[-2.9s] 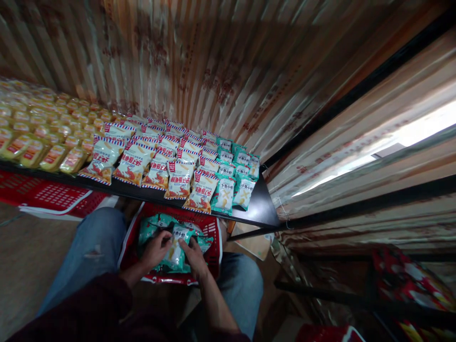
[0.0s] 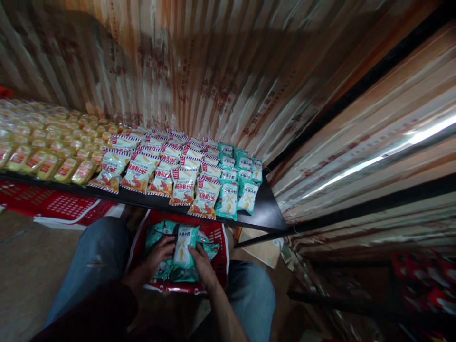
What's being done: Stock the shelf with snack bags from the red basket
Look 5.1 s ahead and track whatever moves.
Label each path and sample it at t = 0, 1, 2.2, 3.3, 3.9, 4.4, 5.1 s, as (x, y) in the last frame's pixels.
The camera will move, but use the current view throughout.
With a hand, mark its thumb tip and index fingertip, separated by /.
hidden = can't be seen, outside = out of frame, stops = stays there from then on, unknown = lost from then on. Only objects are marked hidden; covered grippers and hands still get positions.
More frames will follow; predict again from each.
teal and white snack bag: (185, 246) (189, 256) (209, 273) (270, 246) (281, 227) (279, 212) (274, 195)
left hand: (177, 244)/(176, 239) (182, 255)/(180, 251) (203, 274)/(205, 263) (267, 247)/(264, 242) (274, 230)/(275, 223) (277, 227)/(271, 210) (280, 215)/(269, 198)

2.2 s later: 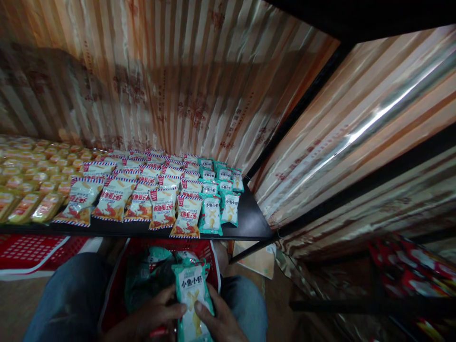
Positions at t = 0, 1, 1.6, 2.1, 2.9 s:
teal and white snack bag: (193, 302) (253, 257) (262, 235) (259, 219) (253, 203)
left hand: (185, 306)/(190, 291) (250, 260)/(248, 254) (256, 239)/(256, 232) (258, 235)/(251, 218) (260, 223)/(249, 207)
right hand: (199, 305)/(192, 284) (258, 261)/(255, 251) (265, 239)/(262, 232) (263, 224)/(262, 219) (255, 206)/(255, 203)

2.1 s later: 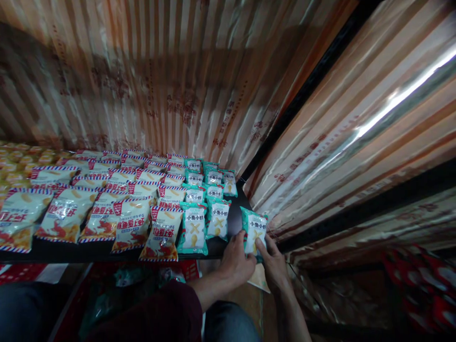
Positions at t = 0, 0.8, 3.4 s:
teal and white snack bag: (254, 233) (246, 212) (234, 196)
left hand: (251, 256)/(244, 231) (254, 238)/(242, 216) (245, 222)/(237, 207)
right hand: (258, 239)/(258, 231) (249, 215)/(250, 211) (240, 187)/(239, 188)

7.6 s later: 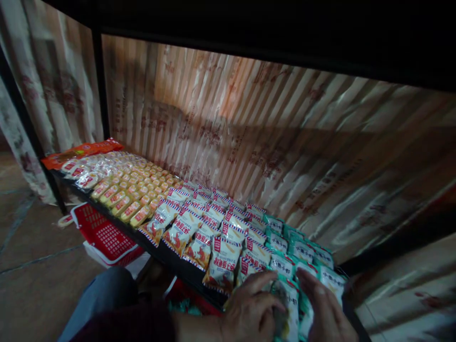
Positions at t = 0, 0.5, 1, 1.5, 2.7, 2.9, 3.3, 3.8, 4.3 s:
left hand: (269, 318)/(287, 313) (173, 233)/(183, 223) (159, 234)/(161, 217) (158, 236)/(160, 214) (166, 230)/(166, 215) (165, 229)/(166, 213) (165, 221)/(165, 209) (171, 219)/(168, 208) (181, 213)/(179, 198)
right hand: (298, 290)/(288, 274) (199, 244)/(196, 232) (172, 214)/(170, 207) (176, 203)/(173, 203) (180, 240)/(187, 225) (176, 239)/(181, 225) (178, 242)/(179, 227) (189, 206)/(188, 199) (189, 186)/(188, 187)

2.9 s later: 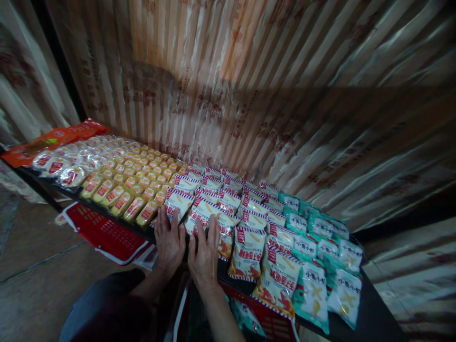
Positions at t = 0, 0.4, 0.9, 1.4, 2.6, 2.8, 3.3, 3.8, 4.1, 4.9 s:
left hand: (179, 225)/(177, 208) (178, 218)/(175, 203) (184, 215)/(179, 202) (194, 206)/(190, 189) (196, 204)/(194, 190) stops
right hand: (194, 237)/(197, 220) (196, 240)/(195, 223) (204, 198)/(200, 189) (196, 172)/(194, 172) (192, 170)/(198, 177) (193, 173)/(196, 176) (201, 166)/(200, 166) stops

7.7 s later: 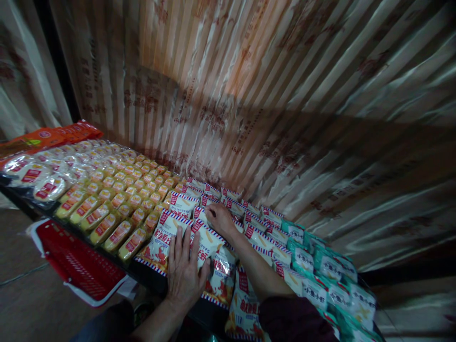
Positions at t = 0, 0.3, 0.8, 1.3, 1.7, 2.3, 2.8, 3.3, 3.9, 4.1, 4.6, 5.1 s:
left hand: (203, 257)/(199, 233) (204, 257)/(199, 232) (204, 257)/(200, 232) (188, 256)/(186, 234) (185, 253)/(181, 232) (187, 250)/(184, 229) (187, 250)/(185, 230) (193, 255)/(189, 233) (197, 255)/(190, 232) (198, 259)/(193, 235) (203, 265)/(208, 244) (212, 276)/(221, 259)
right hand: (207, 211)/(205, 217) (207, 211)/(205, 216) (212, 214)/(208, 216) (207, 216)/(202, 216) (188, 206)/(183, 205) (189, 201)/(186, 196) (204, 221)/(199, 212) (217, 266)/(216, 250) (217, 276)/(213, 255) (220, 313)/(215, 287) outside outside/(217, 319)

